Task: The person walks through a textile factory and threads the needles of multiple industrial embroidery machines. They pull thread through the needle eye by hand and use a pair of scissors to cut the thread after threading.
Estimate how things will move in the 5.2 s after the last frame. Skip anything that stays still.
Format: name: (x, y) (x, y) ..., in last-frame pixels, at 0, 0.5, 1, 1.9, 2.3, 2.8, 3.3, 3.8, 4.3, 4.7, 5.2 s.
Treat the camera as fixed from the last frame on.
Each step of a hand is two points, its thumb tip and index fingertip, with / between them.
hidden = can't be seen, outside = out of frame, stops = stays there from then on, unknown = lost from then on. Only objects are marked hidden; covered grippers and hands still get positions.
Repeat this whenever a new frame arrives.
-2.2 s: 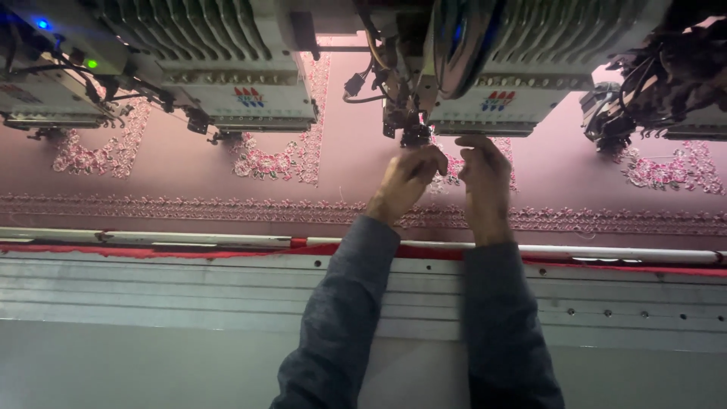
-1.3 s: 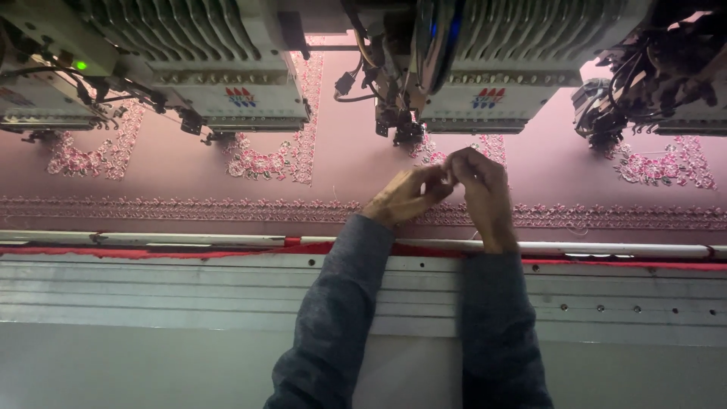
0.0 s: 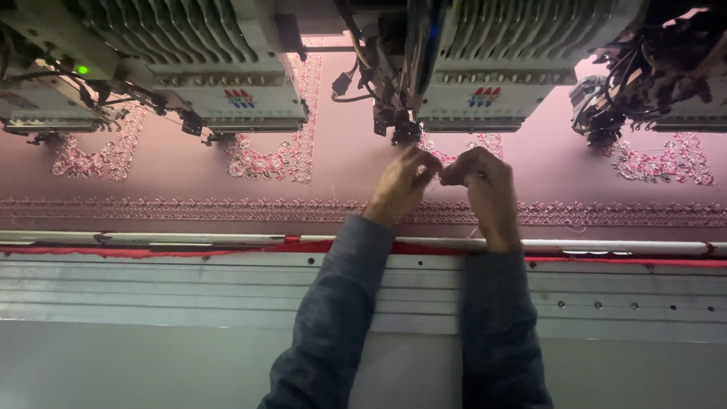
left hand: (435, 169)/(441, 168) (426, 156)/(430, 160) (411, 143)/(420, 154) (427, 147)/(432, 155) (420, 157)/(427, 157) (434, 168)/(445, 164) (445, 184)/(455, 172) (440, 177)/(448, 167) (435, 175)/(446, 177) (458, 268)/(481, 261) outside
right hand: (468, 180)/(450, 168) (464, 170)/(459, 154) (455, 161)/(451, 153) (445, 136)/(455, 130) (447, 148)/(475, 144) (452, 187)/(446, 175) (451, 148)/(445, 140) (453, 140)/(445, 120) (462, 175)/(462, 145) (462, 252)/(454, 226) outside

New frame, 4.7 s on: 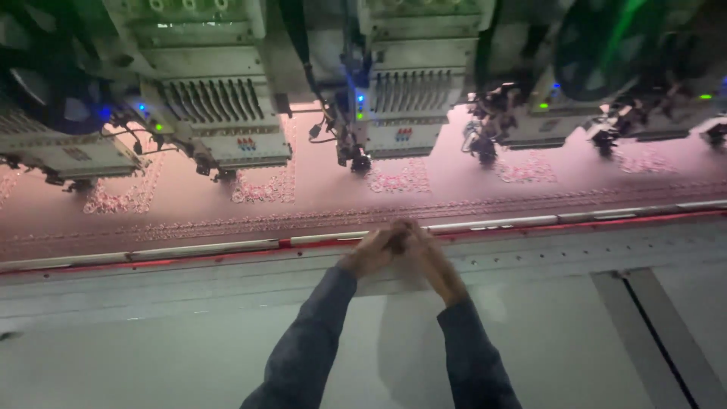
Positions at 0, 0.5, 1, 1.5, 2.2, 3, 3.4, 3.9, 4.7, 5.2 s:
left hand: (402, 244)/(416, 237) (398, 329)/(409, 317) outside outside outside outside outside outside outside outside
right hand: (404, 235)/(398, 220) (400, 349)/(396, 345) outside outside outside outside outside outside outside outside

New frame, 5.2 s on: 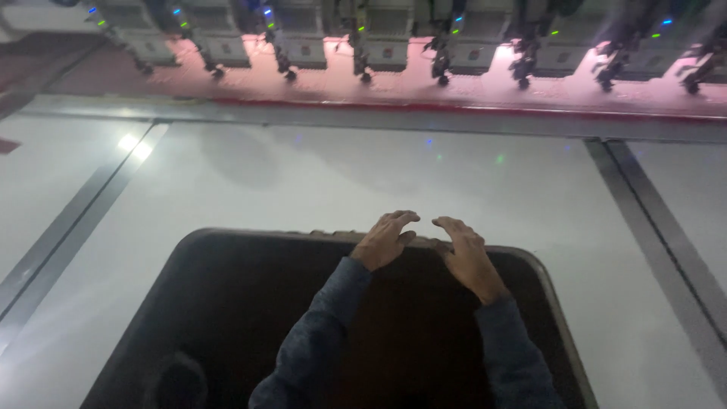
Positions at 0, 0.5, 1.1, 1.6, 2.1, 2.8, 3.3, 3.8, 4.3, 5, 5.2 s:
left hand: (415, 233)/(421, 219) (531, 216)/(540, 201) (676, 289)/(693, 283) (537, 356)/(559, 358) outside outside outside outside outside outside outside
right hand: (426, 239)/(432, 221) (538, 215)/(547, 204) (677, 291)/(697, 289) (543, 373)/(567, 375) outside outside outside outside outside outside outside

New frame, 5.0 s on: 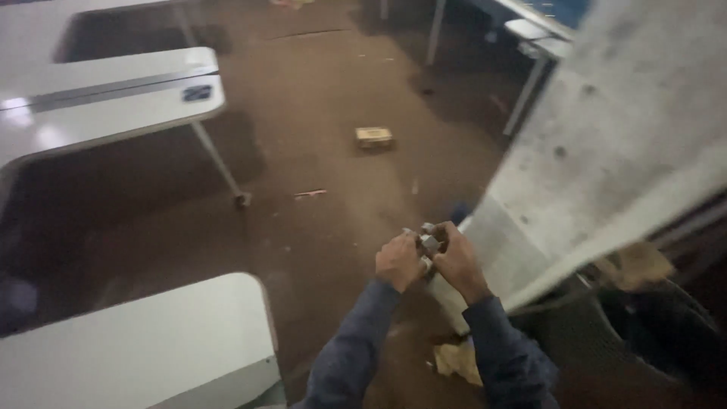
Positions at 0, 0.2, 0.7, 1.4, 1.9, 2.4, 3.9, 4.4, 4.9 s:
small silvery needle packet: (428, 242) (392, 195) (375, 115) (330, 39) outside outside outside outside outside
left hand: (420, 255)/(418, 245) (388, 210)/(383, 203) (374, 131)/(368, 125) (325, 53)/(326, 51) (292, 2)/(288, 0) outside outside outside outside
right hand: (427, 252)/(428, 233) (393, 204)/(389, 187) (382, 119)/(374, 105) (330, 36)/(325, 29) outside outside outside outside outside

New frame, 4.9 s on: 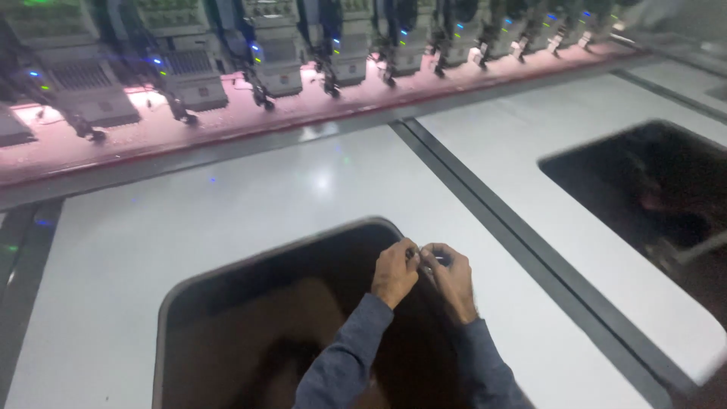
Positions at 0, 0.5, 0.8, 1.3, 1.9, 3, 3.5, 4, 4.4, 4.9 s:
small silvery needle packet: (420, 257) (356, 146) (345, 113) (345, 102) (349, 119) (360, 158) (359, 163) (357, 163) (357, 161) hidden
thin metal needle: hidden hidden hidden hidden (353, 115) (365, 151) hidden hidden hidden hidden
left hand: (418, 257)/(417, 254) (356, 156)/(354, 150) (346, 126)/(346, 116) (345, 108)/(346, 104) (348, 129)/(351, 125) (354, 164)/(355, 162) (361, 171)/(364, 166) (358, 171)/(359, 165) (358, 138)/(360, 137) (357, 119)/(356, 110)
right hand: (416, 250)/(417, 249) (357, 149)/(357, 152) (347, 116)/(346, 121) (346, 107)/(347, 110) (353, 110)/(354, 114) (363, 150)/(364, 150) (372, 162)/(373, 164) (376, 163)/(377, 163) (379, 130)/(376, 131) (357, 108)/(359, 112)

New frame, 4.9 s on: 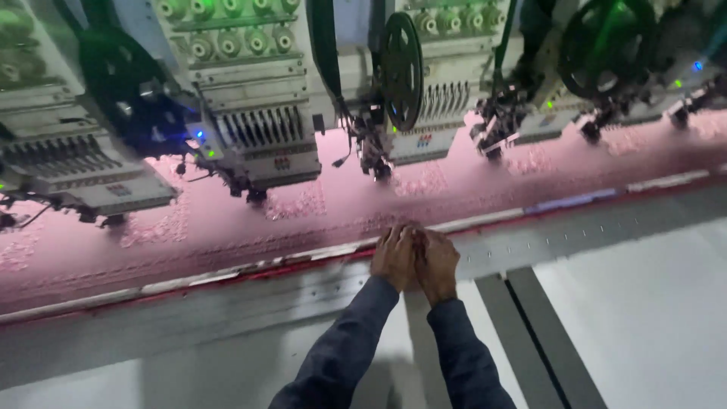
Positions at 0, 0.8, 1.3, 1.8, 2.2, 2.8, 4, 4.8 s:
left hand: (413, 251)/(415, 231) (409, 193)/(411, 194) (411, 192)/(410, 194) (409, 194)/(410, 194) (399, 192)/(404, 190) (421, 203)/(425, 204) (429, 222)/(431, 207) (416, 207)/(421, 204)
right hand: (417, 236)/(419, 235) (429, 166)/(427, 168) (415, 169)/(413, 165) (413, 171)/(416, 169) (422, 182)/(417, 174) (434, 180)/(430, 171) (426, 166)/(429, 165) (425, 171)/(431, 172)

